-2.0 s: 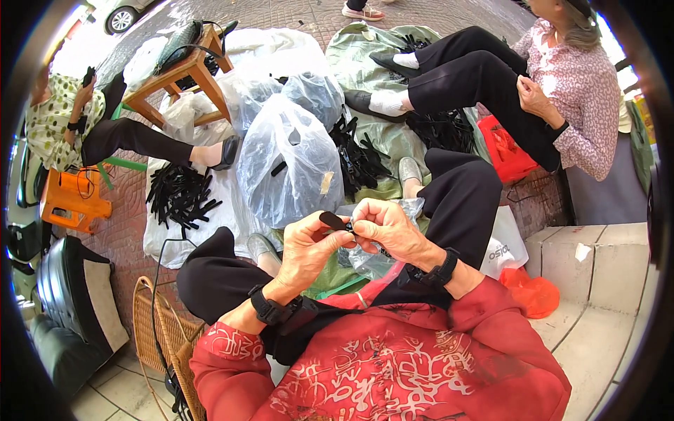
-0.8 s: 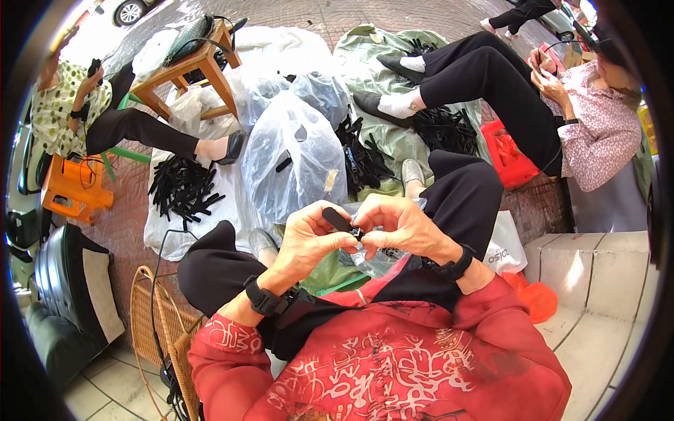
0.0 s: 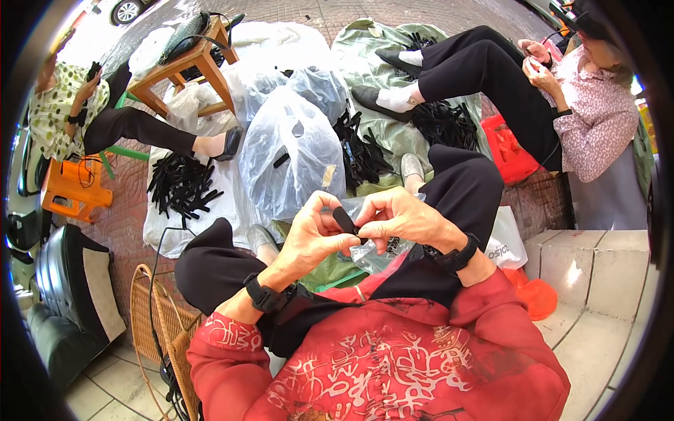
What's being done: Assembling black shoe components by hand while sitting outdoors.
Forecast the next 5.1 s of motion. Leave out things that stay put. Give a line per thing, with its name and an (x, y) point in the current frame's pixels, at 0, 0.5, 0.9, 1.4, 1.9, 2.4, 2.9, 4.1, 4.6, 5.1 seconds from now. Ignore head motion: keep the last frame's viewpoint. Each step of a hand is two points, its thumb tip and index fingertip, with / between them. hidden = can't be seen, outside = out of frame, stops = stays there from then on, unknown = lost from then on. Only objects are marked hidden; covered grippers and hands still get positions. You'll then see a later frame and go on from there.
black strap with metal buckle: (351, 227) (355, 212) (355, 214) (360, 219) (358, 215) (352, 222) (356, 230) (386, 146) hidden hidden
left hand: (356, 240)/(341, 210) (354, 228)/(347, 215) (356, 226)/(349, 217) (361, 229)/(358, 217) (354, 221)/(354, 217) (353, 229)/(352, 230) (353, 234)/(359, 238) (275, 164)/(282, 168) (251, 204)/(256, 204) (255, 209)/(260, 205)
right hand: (364, 229)/(359, 225) (363, 204)/(366, 208) (362, 202)/(364, 205) (365, 211)/(364, 212) (362, 207)/(364, 210) (362, 205)/(363, 206) (359, 214)/(360, 216) (373, 137)/(372, 148) (347, 146)/(346, 135) (367, 139)/(367, 138)

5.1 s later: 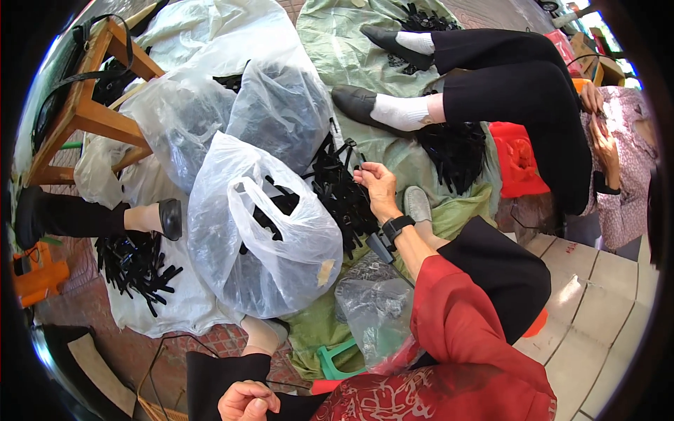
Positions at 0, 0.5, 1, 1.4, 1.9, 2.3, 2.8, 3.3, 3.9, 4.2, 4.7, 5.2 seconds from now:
black strap: hidden hidden hidden hidden hidden hidden hidden hidden (279, 258) (271, 251) (359, 360) hidden
large translucent white plastic bag of straps: (264, 229) (264, 229) (264, 229) (264, 229) (264, 229) (264, 229) (260, 239) (263, 231) (272, 250) stops
left hand: (264, 402)/(266, 392) (279, 390)/(282, 382) (281, 388)/(284, 380) (264, 396)/(265, 389) (281, 395)/(283, 387) (296, 372)/(298, 364) (325, 375)/(328, 367) (321, 391)/(324, 382) (319, 387)/(323, 381) (306, 367)/(310, 363) (366, 366)/(362, 350) (405, 380)/(400, 371)
right hand: (361, 170)/(359, 166) (365, 213)/(365, 210) (334, 170)/(330, 147) (327, 171)/(323, 148) (342, 219)/(344, 210) (352, 225)/(346, 209) (294, 240)/(294, 215) (282, 220)/(269, 208) (293, 259)/(297, 255) (287, 263)/(291, 254) (362, 368)/(369, 346) (412, 385)/(404, 382)

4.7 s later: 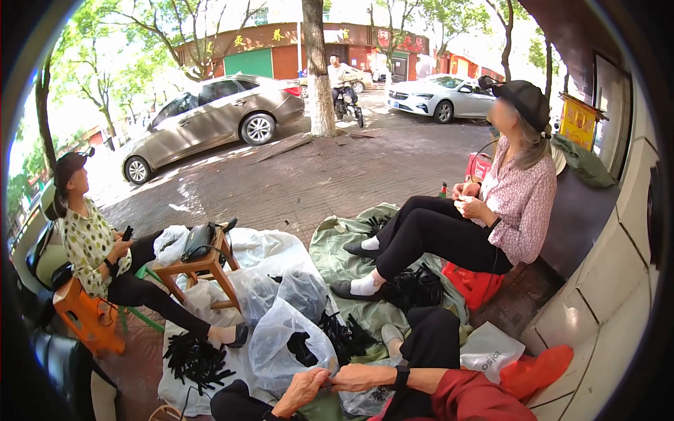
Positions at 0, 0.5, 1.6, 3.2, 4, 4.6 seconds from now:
black strap: (327, 383) hidden (341, 378) (315, 378) (340, 382) (324, 384)
left hand: (325, 374)/(327, 374) (353, 386)/(355, 390) (328, 370)/(333, 370) (314, 370)/(320, 370) (319, 387)/(326, 389) (326, 380)/(332, 381)
right hand: (331, 392)/(339, 386) (356, 386)/(353, 388) (351, 384)/(343, 393) (402, 379)/(403, 381) (359, 398)/(363, 391) (358, 399)/(356, 395)

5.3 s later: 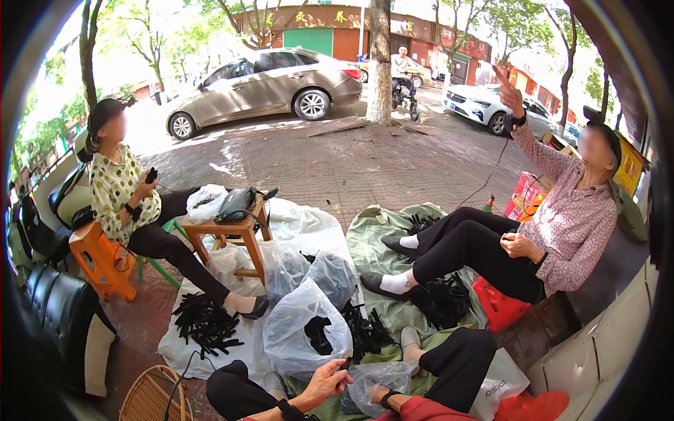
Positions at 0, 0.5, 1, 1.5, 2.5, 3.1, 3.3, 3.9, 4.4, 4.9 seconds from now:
black strap: (343, 368) (350, 369) (349, 370) (343, 376) (362, 384) (364, 390) (364, 389) (367, 388) (371, 392) (377, 391)
small metal buckle: hidden hidden hidden hidden (394, 366) (384, 372) (382, 375) (383, 377) (385, 384) hidden
left hand: (346, 372)/(348, 362) (352, 374)/(357, 372) (351, 373)/(356, 371) (349, 372)/(354, 365) (366, 380)/(375, 377) (369, 387)/(377, 387) (369, 387)/(377, 387) (370, 389)/(378, 389) (372, 392)/(378, 395) (374, 392)/(378, 395)
right hand: (366, 398)/(368, 396) (365, 397)/(367, 394) (365, 393)/(367, 394) (382, 387)/(380, 390) (397, 370)/(393, 360) (391, 372)/(385, 364) (388, 376)/(381, 367) (385, 381)/(378, 374) (388, 388)/(383, 378) (385, 388)/(380, 380)

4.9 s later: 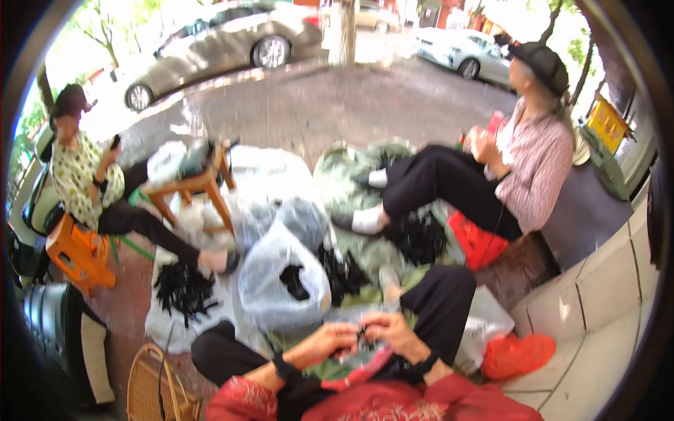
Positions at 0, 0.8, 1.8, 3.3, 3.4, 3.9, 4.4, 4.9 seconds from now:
black strap: (358, 337) (358, 323) (363, 330) (366, 326) (366, 327) (362, 334) (365, 341) (363, 343)
left hand: (355, 339)/(360, 341) (354, 331)/(361, 320) (353, 335)/(355, 343) (346, 321)/(348, 319) (345, 320)/(346, 321) (346, 331)/(346, 333) (352, 346)/(349, 346) (348, 346)/(346, 346)
right hand: (366, 332)/(360, 324) (366, 324)/(360, 313) (362, 340)/(355, 328) (362, 333)/(361, 322) (360, 332)/(360, 322) (361, 342)/(361, 329) (363, 347)/(359, 338) (363, 347)/(358, 339)

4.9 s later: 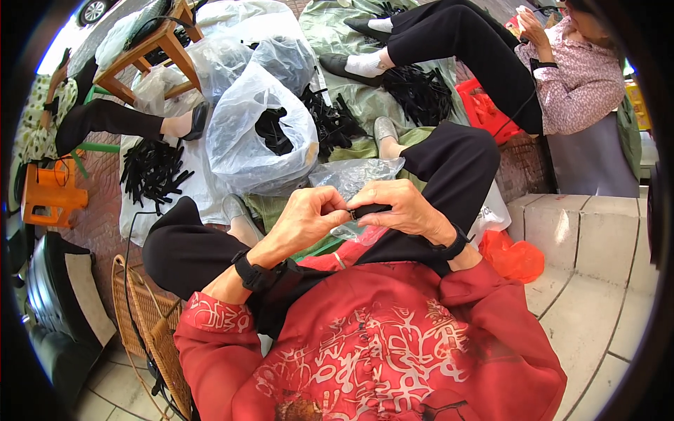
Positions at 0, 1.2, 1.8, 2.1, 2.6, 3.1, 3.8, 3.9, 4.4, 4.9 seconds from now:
black strap: (364, 212) (367, 211) (367, 212) (370, 208) (367, 210) (365, 214) (353, 215) (362, 213) (365, 222) (361, 227)
small metal buckle: (354, 215) (357, 214) (360, 214) (356, 210) (354, 212) (353, 215) (351, 214) (351, 214) (355, 223) (348, 228)
right hand: (364, 217)/(358, 204) (365, 222)/(358, 206) (365, 224)/(356, 208) (363, 221)/(353, 203) (361, 221)/(352, 204) (359, 222)/(356, 206) (353, 220)/(346, 208) (357, 219)/(352, 205) (365, 227)/(358, 216) (358, 232)/(350, 222)

